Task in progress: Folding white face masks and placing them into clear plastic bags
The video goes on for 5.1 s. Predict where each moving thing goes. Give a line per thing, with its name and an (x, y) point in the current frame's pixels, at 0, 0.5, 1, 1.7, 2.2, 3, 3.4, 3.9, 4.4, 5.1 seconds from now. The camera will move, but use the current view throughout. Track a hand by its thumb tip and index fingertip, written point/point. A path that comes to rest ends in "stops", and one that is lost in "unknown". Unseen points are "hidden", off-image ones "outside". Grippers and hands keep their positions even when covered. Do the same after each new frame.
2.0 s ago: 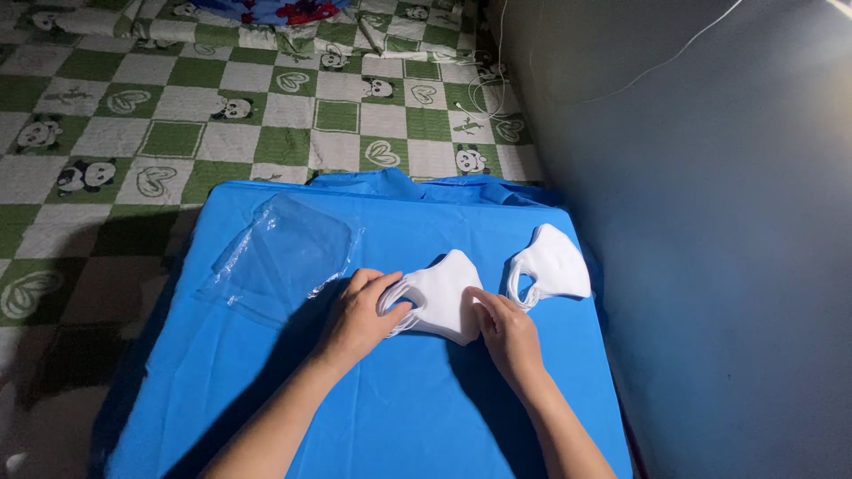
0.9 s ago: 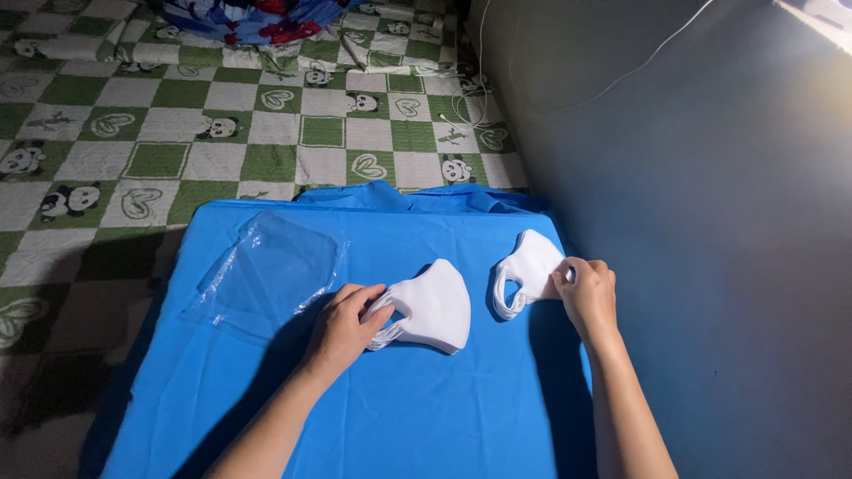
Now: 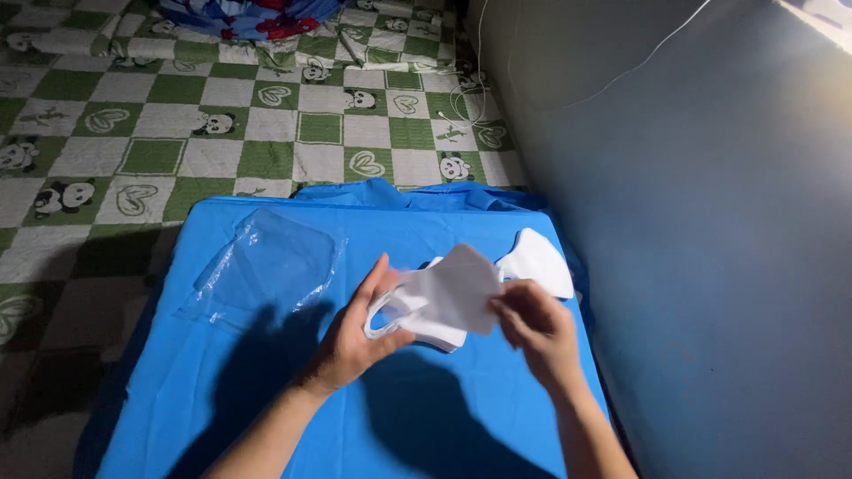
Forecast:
white face mask: (450, 291) (432, 297) (427, 305) (430, 306) (430, 306) (430, 306) hidden hidden hidden hidden
white face mask: (538, 262) (538, 262) (538, 262) (538, 262) (530, 265) (521, 264) (437, 290) (426, 306) stops
left hand: (419, 337)/(387, 256) (383, 302)/(383, 279) (382, 320)/(386, 291) (397, 309)/(381, 283) (395, 310)/(380, 282) (391, 305)/(384, 277) (400, 315)/(384, 265) (387, 317)/(388, 286) (386, 317)/(383, 290) (393, 310)/(382, 287)
right hand: (494, 307)/(493, 292) (469, 308)/(472, 273) (462, 316)/(454, 291) (544, 276)/(576, 255) (544, 283)/(568, 255) (556, 273)/(560, 266) (482, 305)/(489, 269) (465, 314)/(454, 286) (470, 317)/(463, 286) (538, 282)/(565, 253)

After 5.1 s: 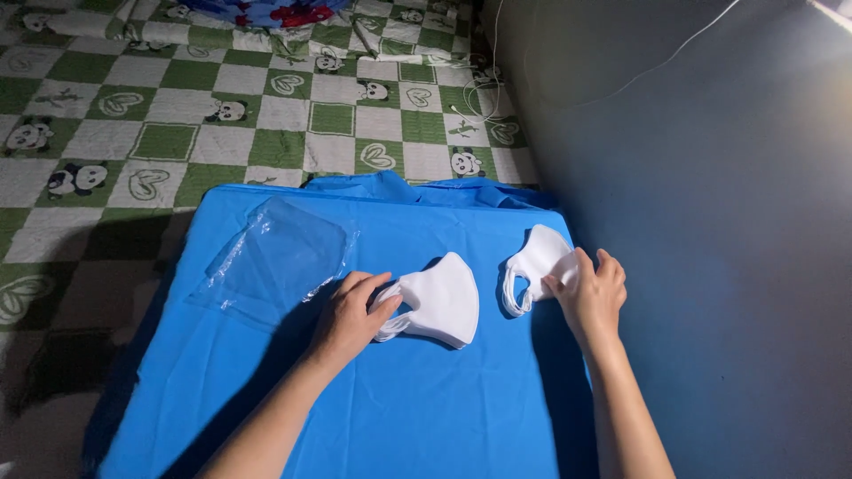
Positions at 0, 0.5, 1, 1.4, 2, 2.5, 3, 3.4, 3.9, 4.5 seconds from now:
white face mask: (543, 262) (497, 273) (442, 287) (436, 295) (442, 297) (442, 297) (442, 297) (442, 297) hidden hidden
white face mask: hidden (545, 261) (545, 261) (545, 261) (545, 261) (544, 265) (547, 262) (516, 269) (455, 288) (440, 295)
left hand: (401, 302)/(391, 277) (416, 312)/(395, 242) (391, 293)/(394, 267) (396, 310)/(395, 280) (402, 300)/(390, 277) (401, 299)/(389, 278) (402, 301)/(388, 276) (414, 306)/(400, 249) (394, 295)/(398, 266) (390, 298)/(399, 278)
right hand: (547, 279)/(577, 251) (530, 290)/(527, 280) (483, 298)/(490, 264) (470, 305)/(467, 281) (554, 274)/(571, 243) (554, 275)/(576, 260) (567, 263)/(578, 265) (536, 290)/(541, 267) (482, 289)/(490, 278) (474, 301)/(479, 267)

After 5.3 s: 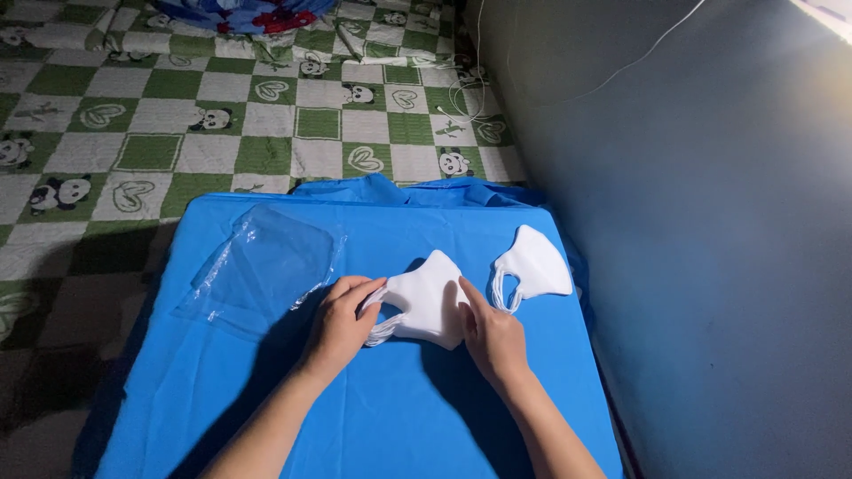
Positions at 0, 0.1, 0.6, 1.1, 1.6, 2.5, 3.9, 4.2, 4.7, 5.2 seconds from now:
white face mask: (535, 263) (535, 263) (535, 263) (531, 261) (439, 280) (424, 297) (428, 298) (428, 298) hidden hidden
white face mask: hidden hidden hidden hidden (536, 264) (536, 264) (530, 264) (530, 249) (435, 285) (425, 297)
left hand: (378, 306)/(385, 280) (378, 306)/(386, 280) (391, 304)/(384, 278) (391, 298)/(380, 275) (400, 318)/(387, 265) (381, 309)/(383, 280) (393, 303)/(376, 277) (397, 301)/(383, 261) (383, 300)/(383, 268) (378, 302)/(383, 282)
right hand: (467, 306)/(462, 278) (463, 308)/(459, 278) (537, 279)/(559, 252) (557, 271)/(563, 259) (479, 309)/(481, 266) (466, 302)/(457, 276) (555, 265)/(561, 259) (556, 251)/(552, 247) (478, 301)/(476, 269) (467, 301)/(461, 271)

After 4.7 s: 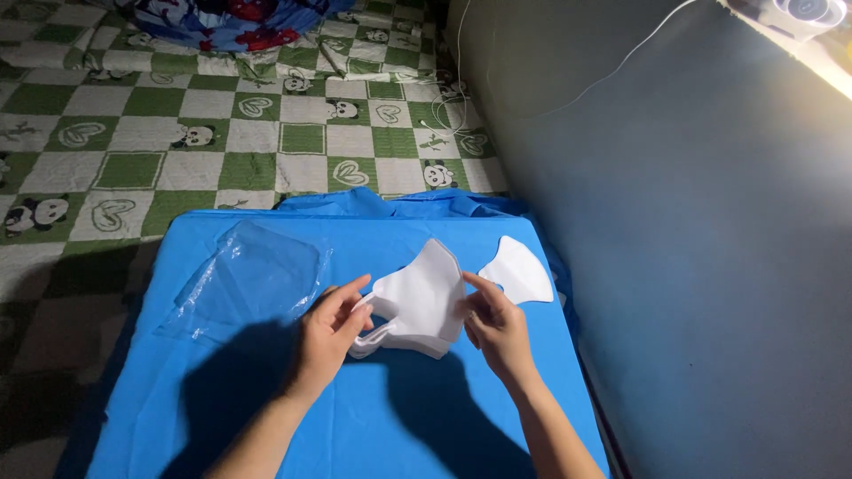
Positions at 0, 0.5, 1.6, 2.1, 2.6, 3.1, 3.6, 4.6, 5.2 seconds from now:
white face mask: (516, 271) (516, 271) (516, 271) (516, 270) (515, 270) (423, 299) (411, 302) stops
left hand: (370, 309)/(370, 278) (366, 311)/(370, 292) (381, 315)/(365, 291) (381, 314)/(365, 291) (380, 313)/(364, 287) (389, 325)/(386, 286) (361, 306)/(367, 283) (374, 315)/(365, 289) (375, 309)/(360, 287)
right hand: (465, 308)/(461, 277) (454, 308)/(447, 278) (522, 283)/(550, 260) (521, 284)/(546, 262) (541, 268)/(544, 266) (465, 313)/(461, 282) (450, 305)/(446, 275) (468, 301)/(460, 279) (518, 283)/(544, 253)

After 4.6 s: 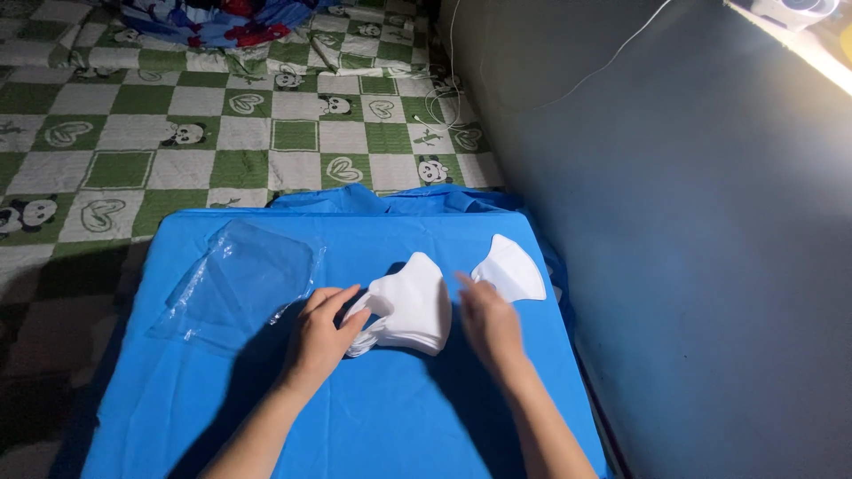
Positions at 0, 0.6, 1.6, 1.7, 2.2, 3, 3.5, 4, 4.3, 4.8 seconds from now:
stack of white face masks: (409, 319) (409, 319) (409, 319) (409, 319) (402, 314) (424, 314) (462, 354) (459, 353) (456, 350) (465, 353)
white face mask: (510, 269) (506, 267) (414, 297) (410, 300) (405, 302) hidden hidden hidden hidden hidden
left hand: (369, 314)/(359, 288) (369, 307)/(354, 286) (358, 306)/(357, 278) (358, 306)/(359, 280) (373, 311)/(358, 282) (416, 304)/(393, 277) (416, 367)/(425, 306) (428, 364)/(418, 325) (427, 368)/(411, 326) (420, 361)/(419, 322)
right hand: (464, 298)/(455, 276) (514, 279)/(539, 249) (452, 302)/(457, 268) (449, 302)/(452, 270) (437, 300)/(445, 275) (429, 308)/(452, 274) (444, 374)/(440, 323) (446, 382)/(463, 314) (437, 387)/(449, 316) (441, 375)/(443, 316)

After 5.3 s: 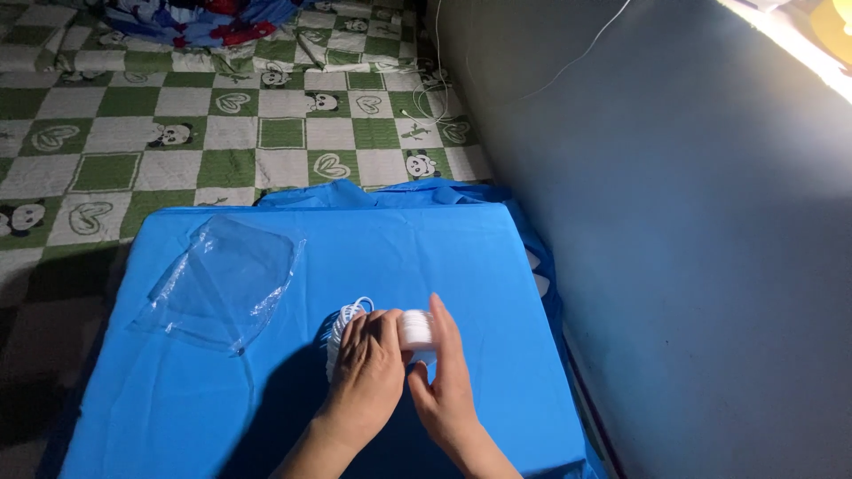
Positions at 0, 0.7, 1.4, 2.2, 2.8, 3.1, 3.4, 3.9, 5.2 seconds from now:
stack of white face masks: (410, 331) (411, 336) (413, 338) (411, 332) (410, 332) (412, 339) (404, 356) (404, 358) (386, 353)
clear plastic bag: (221, 282) (221, 282) (221, 282) (221, 282) (221, 282) (221, 282) (221, 282) (221, 282) (381, 267)
left hand: (406, 351)/(401, 317) (405, 354)/(402, 324) (408, 358)/(404, 325) (408, 355)/(398, 312) (407, 349)/(402, 321) (378, 385)/(371, 312) (356, 382)/(355, 348) (172, 312)/(222, 265) (372, 306)/(378, 297)
right hand: (423, 377)/(429, 305) (423, 364)/(424, 307) (427, 367)/(422, 311) (422, 369)/(433, 307) (428, 362)/(454, 290) (437, 342)/(447, 295) (432, 350)/(443, 308) (431, 352)/(442, 311) (418, 349)/(419, 306)

